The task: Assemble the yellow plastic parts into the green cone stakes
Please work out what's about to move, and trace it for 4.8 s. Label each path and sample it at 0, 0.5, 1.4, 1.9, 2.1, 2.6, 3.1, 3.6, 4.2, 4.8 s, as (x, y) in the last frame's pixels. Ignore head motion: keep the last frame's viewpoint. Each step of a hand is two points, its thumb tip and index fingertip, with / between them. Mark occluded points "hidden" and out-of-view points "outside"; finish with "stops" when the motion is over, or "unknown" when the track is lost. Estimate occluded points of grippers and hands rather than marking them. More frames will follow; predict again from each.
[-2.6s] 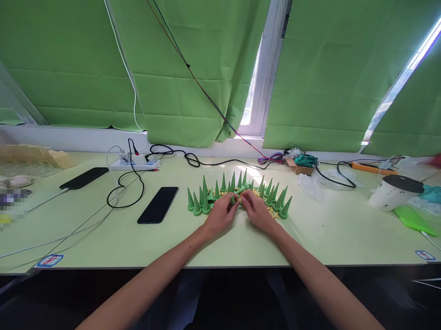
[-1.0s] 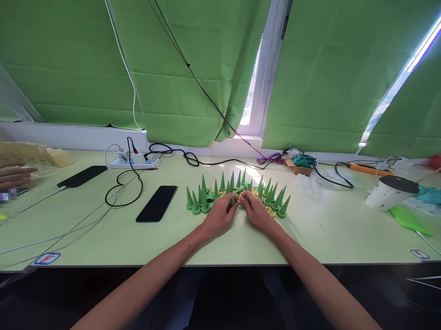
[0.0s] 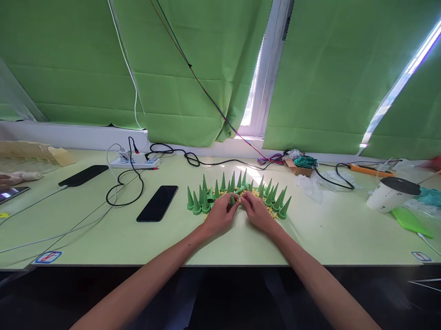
left hand: (239, 202)/(239, 203) (240, 204)/(241, 204) (239, 205)/(240, 203) (240, 206)/(241, 206) (239, 207)/(242, 207) (240, 207)/(243, 209) (238, 208)/(244, 209) (239, 208)/(245, 210) (240, 206)/(245, 203) (240, 205)/(248, 202)

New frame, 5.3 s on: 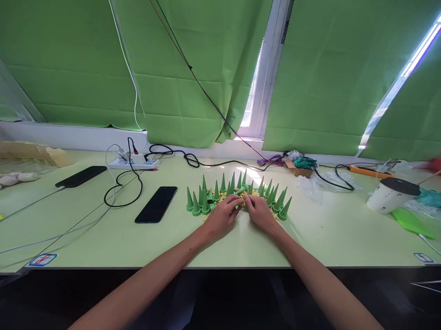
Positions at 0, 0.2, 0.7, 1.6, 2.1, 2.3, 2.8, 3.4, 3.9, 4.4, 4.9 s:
green cone stake: (238, 206) (238, 206) (238, 205) (240, 206) (242, 205) (242, 205) (247, 184) (255, 180) stops
left hand: (239, 207)/(247, 204) (239, 207)/(247, 204) (242, 208)/(243, 206) (243, 213)/(244, 207) (246, 224)/(240, 231) stops
right hand: (244, 196)/(251, 208) (244, 196)/(251, 208) (247, 193)/(251, 205) (242, 199)/(247, 206) (247, 198)/(248, 200) (242, 201)/(242, 205) (254, 173)/(253, 175) (258, 170)/(256, 171) (258, 171)/(257, 174) (256, 166)/(257, 166) (247, 183)/(246, 182)

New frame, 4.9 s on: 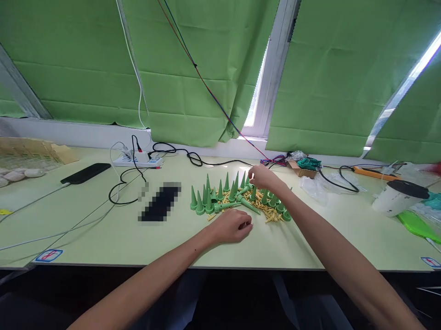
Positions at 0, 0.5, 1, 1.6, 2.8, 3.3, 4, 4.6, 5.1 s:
green cone stake: (254, 193) (252, 191) (246, 202) (243, 201) stops
left hand: (251, 227)/(246, 232) (250, 224)/(243, 231) (249, 210)/(243, 209) (247, 207)/(238, 214) (244, 210)/(238, 214) (243, 209)/(240, 212) stops
right hand: (251, 182)/(250, 182) (255, 178)/(249, 178) (247, 186)/(241, 189) (251, 181)/(249, 187) (258, 198)/(252, 197) (256, 198)/(252, 195) (256, 200)/(251, 198) (250, 203)/(247, 200) (248, 199)/(247, 202)

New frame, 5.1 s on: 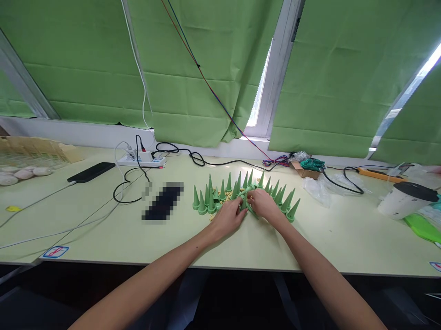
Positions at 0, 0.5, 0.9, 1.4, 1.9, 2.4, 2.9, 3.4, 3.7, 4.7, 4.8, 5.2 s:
left hand: (246, 209)/(244, 211) (246, 209)/(243, 211) (245, 209)/(243, 210) (244, 208)/(241, 211) (245, 207)/(243, 207) (246, 206)/(241, 202) (248, 204)/(247, 209) (247, 202)/(247, 209) (245, 200)/(247, 208) (244, 202)/(240, 209) (244, 199)/(238, 208) (244, 198)/(239, 206)
right hand: (250, 199)/(249, 202) (251, 200)/(249, 201) (251, 200)/(250, 201) (249, 199)/(250, 201) (250, 195)/(251, 198) (250, 194)/(252, 191) (249, 195)/(250, 199) (252, 192)/(251, 198) (249, 195)/(248, 197) (250, 192)/(251, 199) stops

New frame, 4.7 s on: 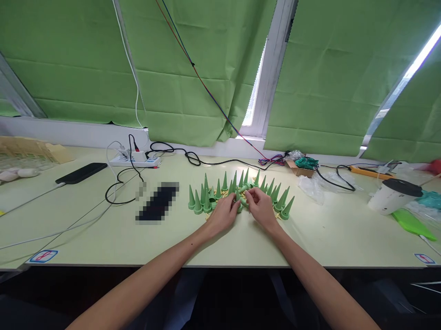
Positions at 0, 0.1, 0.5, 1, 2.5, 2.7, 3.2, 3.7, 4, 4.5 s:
green cone stake: (238, 198) (237, 196) (236, 194) (238, 194) (245, 202) (245, 205) (244, 209) (243, 200) (244, 201) (236, 198)
left hand: (240, 201)/(236, 208) (239, 199)/(234, 207) (240, 197)/(235, 206) (240, 197)/(235, 204) (242, 194)/(241, 209) (245, 195)/(240, 207) (247, 201)/(240, 204) (245, 204)/(245, 201) (242, 206)/(245, 200) (245, 202)/(240, 199)
right hand: (245, 192)/(247, 198) (245, 192)/(246, 199) (244, 194)/(245, 201) (243, 194)/(245, 202) (248, 190)/(250, 201) (247, 190)/(249, 201) (247, 191)/(251, 203) stops

